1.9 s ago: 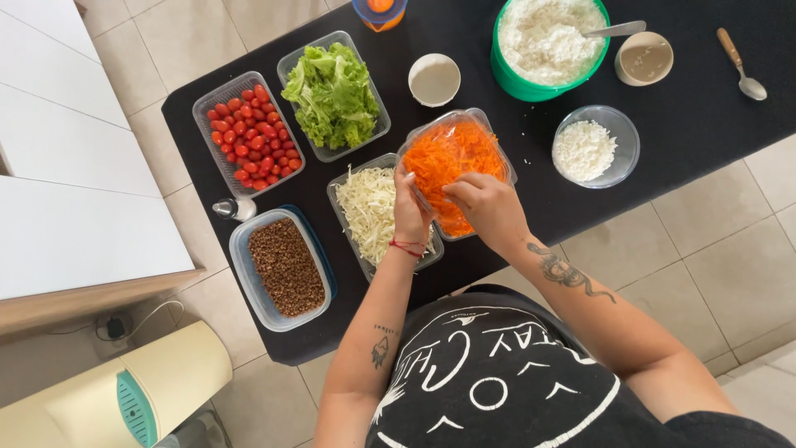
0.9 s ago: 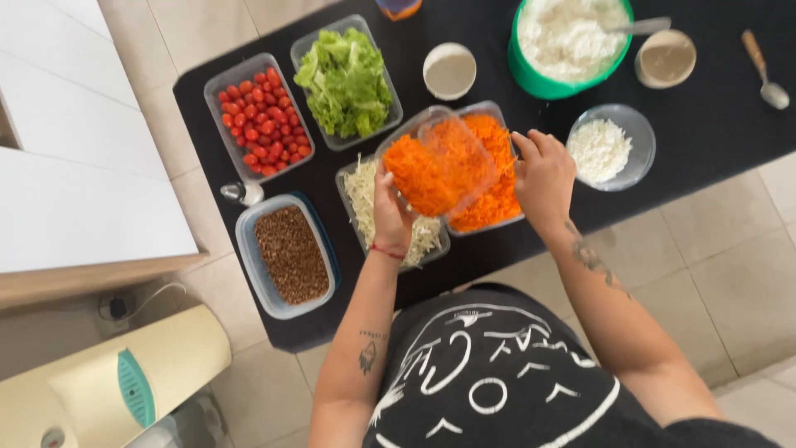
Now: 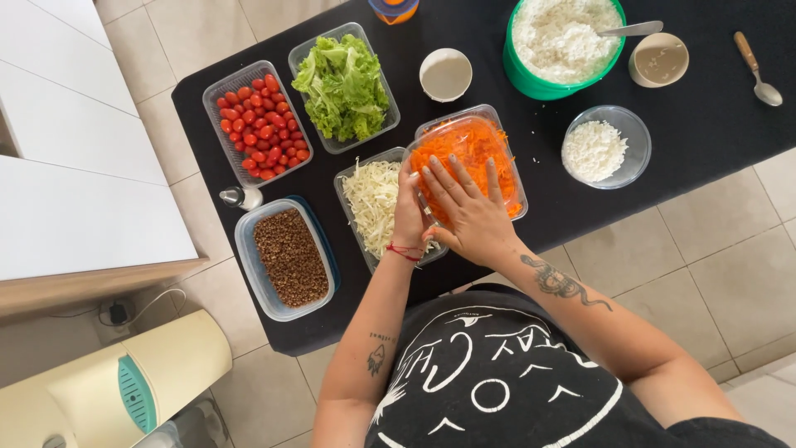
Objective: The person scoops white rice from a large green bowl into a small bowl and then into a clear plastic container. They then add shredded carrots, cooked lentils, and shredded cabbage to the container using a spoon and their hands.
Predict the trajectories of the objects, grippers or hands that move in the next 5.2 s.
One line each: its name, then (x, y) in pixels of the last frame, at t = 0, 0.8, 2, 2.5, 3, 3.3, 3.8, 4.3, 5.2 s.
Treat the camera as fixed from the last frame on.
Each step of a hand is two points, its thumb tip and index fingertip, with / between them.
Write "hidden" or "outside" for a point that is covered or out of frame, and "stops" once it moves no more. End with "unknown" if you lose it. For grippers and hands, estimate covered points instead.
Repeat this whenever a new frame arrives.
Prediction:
clear plastic meal container: (459, 172) (456, 165) (450, 167) (451, 169) (451, 173) (452, 172) (422, 187) (420, 192) (511, 176)
left hand: (416, 166)/(415, 147) (416, 168)/(413, 148) (409, 176)/(406, 154) (408, 182)/(405, 156) (409, 182)/(407, 158) (404, 179)/(403, 156) (372, 195)/(372, 174) (364, 198)/(370, 177) (452, 173)/(463, 153)
right hand: (419, 239)/(423, 171) (448, 164)/(465, 137) (489, 165)/(475, 154) (483, 194)/(472, 180) (487, 186)/(475, 170) (457, 214)/(451, 208) (497, 201)/(486, 174) (494, 197)/(484, 169) (567, 183)/(546, 159)

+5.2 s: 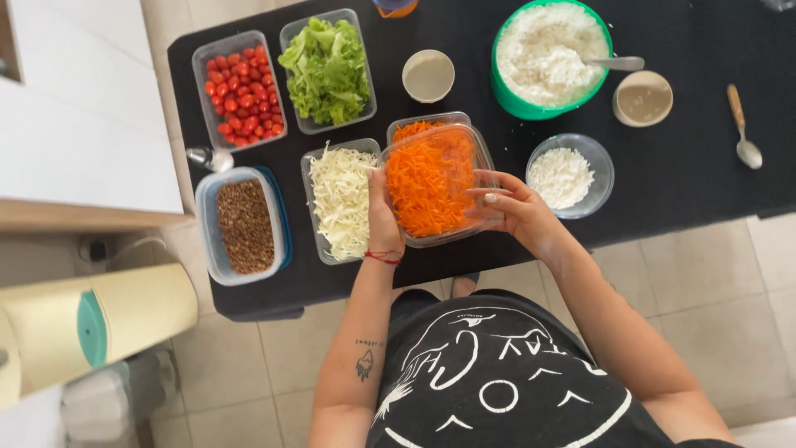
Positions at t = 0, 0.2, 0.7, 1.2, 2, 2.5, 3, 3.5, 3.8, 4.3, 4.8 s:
clear plastic meal container: (438, 180) (447, 187) (395, 182) (332, 199) (412, 164) (429, 166) (429, 169) (439, 172) (437, 172) (434, 167) (430, 165)
left hand: (377, 166)/(399, 150) (381, 179)/(402, 157) (330, 186)/(345, 168) (275, 196)/(293, 181) (365, 146)/(387, 135) (380, 144)/(399, 136) (382, 145)/(396, 134) (388, 150)/(399, 136) (387, 149)/(400, 135) (383, 149)/(399, 135) (376, 151)/(393, 134)
right hand: (487, 197)/(477, 171) (500, 197)/(483, 174) (469, 169)/(468, 153) (446, 188)/(442, 172) (417, 175)/(406, 157) (413, 170)/(404, 138) (414, 159)/(406, 142) (407, 178)/(392, 141) (404, 193)/(390, 155) (461, 169)/(449, 140) (448, 168)/(434, 145)

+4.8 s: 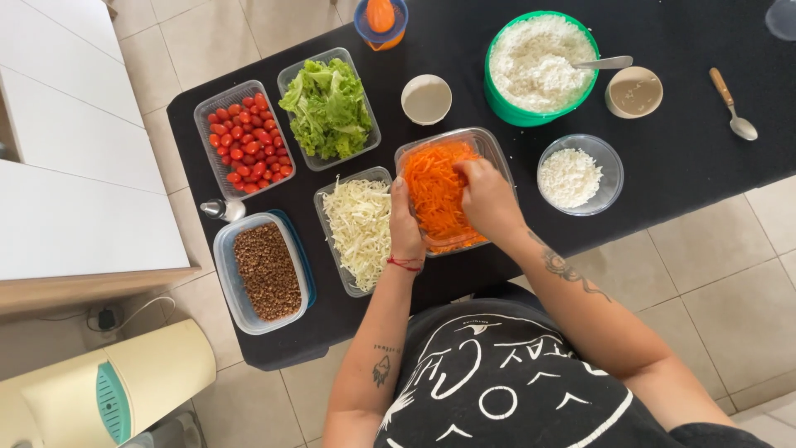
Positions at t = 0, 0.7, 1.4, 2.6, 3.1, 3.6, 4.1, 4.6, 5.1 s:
clear plastic meal container: (455, 185) (444, 179) (442, 182) (438, 185) (421, 188) (433, 207) (538, 172) (569, 168) (551, 145)
all-metal spoon: (595, 63) (595, 63) (595, 63) (595, 63) (595, 63) (595, 63) (595, 63) (579, 63) (575, 67)
left hand: (402, 180)/(414, 161) (386, 177)/(406, 156) (388, 181)/(397, 162) (385, 184)/(397, 167) (366, 191)/(382, 178) (379, 201)/(394, 188) (495, 168)/(494, 157) (532, 167)/(519, 166) (508, 135)/(494, 143)
right hand: (472, 185)/(455, 166) (469, 205)/(446, 187) (476, 207)/(461, 194) (465, 205)/(461, 193) (482, 198)/(493, 205) (532, 225)/(525, 217) (674, 201)/(661, 180) (599, 67)/(602, 54) (592, 61)/(587, 61)

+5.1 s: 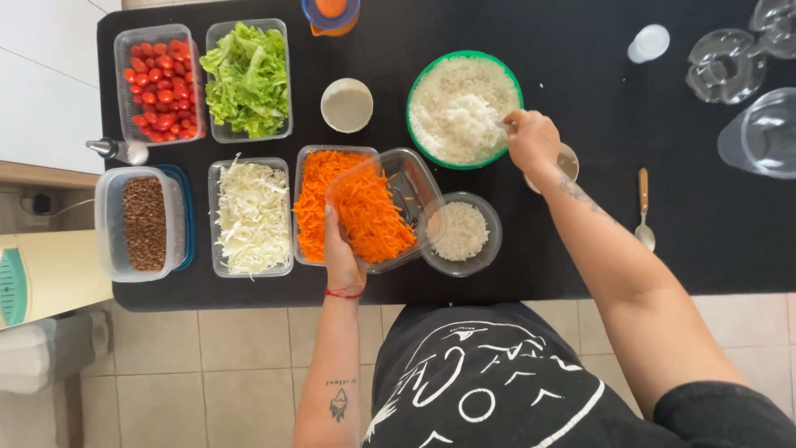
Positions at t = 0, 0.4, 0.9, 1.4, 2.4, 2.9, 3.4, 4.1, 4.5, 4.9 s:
clear plastic meal container: (386, 210) (404, 172) (423, 143) (420, 145) (391, 158) (420, 123) (434, 114) (420, 127) (384, 150) (397, 146)
all-metal spoon: (498, 124) (509, 109) (509, 100) (477, 155) (495, 121) (520, 93) (480, 118) (493, 97) (494, 116) (505, 113)
left hand: (325, 192)/(341, 186) (351, 150)/(361, 149) (372, 122)/(381, 116) (358, 129)/(372, 120) (337, 136)/(348, 140) (371, 101)/(379, 103) (380, 89)/(393, 88) (362, 103)/(379, 97) (334, 125)/(345, 126) (345, 125)/(364, 123)
right hand: (511, 125)/(507, 124) (523, 118)/(518, 110) (532, 106)/(527, 97) (507, 157)/(495, 150) (510, 125)/(503, 120) (538, 100)/(532, 91) (520, 122)/(502, 117) (532, 99)/(517, 97) (514, 123)/(502, 120) (520, 119)/(512, 111)

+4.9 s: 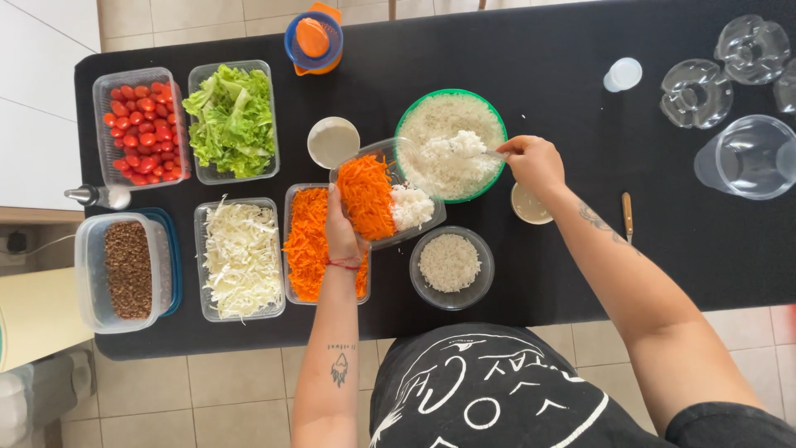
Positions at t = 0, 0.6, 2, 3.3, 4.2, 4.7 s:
clear plastic meal container: (387, 194) (414, 168) (382, 194) (419, 171) (420, 176) (417, 178)
all-metal spoon: (490, 152) (495, 155) (474, 150) (459, 167) (475, 173) (471, 186)
left hand: (335, 178)/(353, 171) (365, 153)/(381, 144) (324, 181)/(345, 172) (357, 152)/(375, 145) (356, 155)/(376, 144) (357, 159)/(377, 150)
right hand: (506, 158)/(498, 151) (518, 160)/(510, 152) (498, 161)/(487, 156) (493, 173)/(479, 171) (507, 172)/(500, 165) (498, 182)/(491, 177)

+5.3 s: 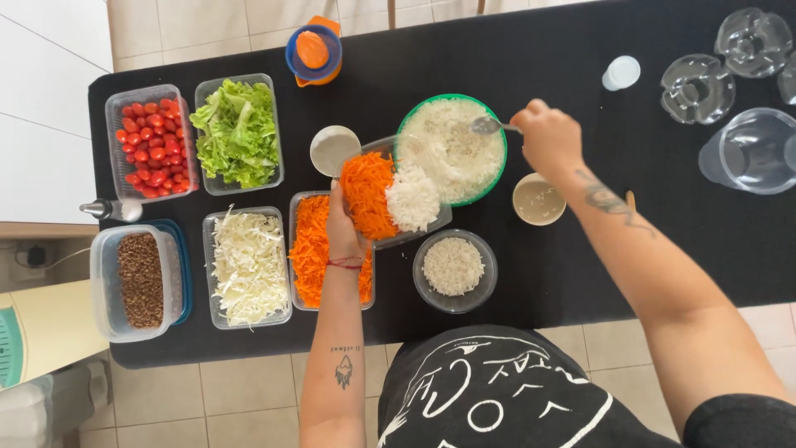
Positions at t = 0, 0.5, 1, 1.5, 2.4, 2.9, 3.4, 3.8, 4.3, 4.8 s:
clear plastic meal container: (393, 192) (390, 189) (408, 179) (416, 172) (417, 179) (413, 178) (413, 179) (416, 182) stops
all-metal spoon: (500, 126) (482, 155) (496, 136) (456, 174) (465, 174) (464, 189) (466, 203) (466, 197) (463, 192) (464, 183)
left hand: (337, 176)/(357, 168) (335, 176)/(351, 168) (350, 164)/(369, 157) (356, 156)/(374, 148) (356, 163)/(380, 158) (349, 165)/(371, 160) (350, 165)/(373, 161) (359, 165)/(376, 158) (363, 164)/(373, 154) (365, 169)/(369, 155)
right hand: (528, 131)/(518, 125) (505, 154)/(492, 153) (519, 145)/(513, 133) (489, 179)/(478, 179) (494, 170)/(489, 166) (508, 188)/(496, 193) (501, 195)/(493, 203) (494, 191)/(487, 189) (486, 186)/(482, 183) (490, 179)/(485, 175)

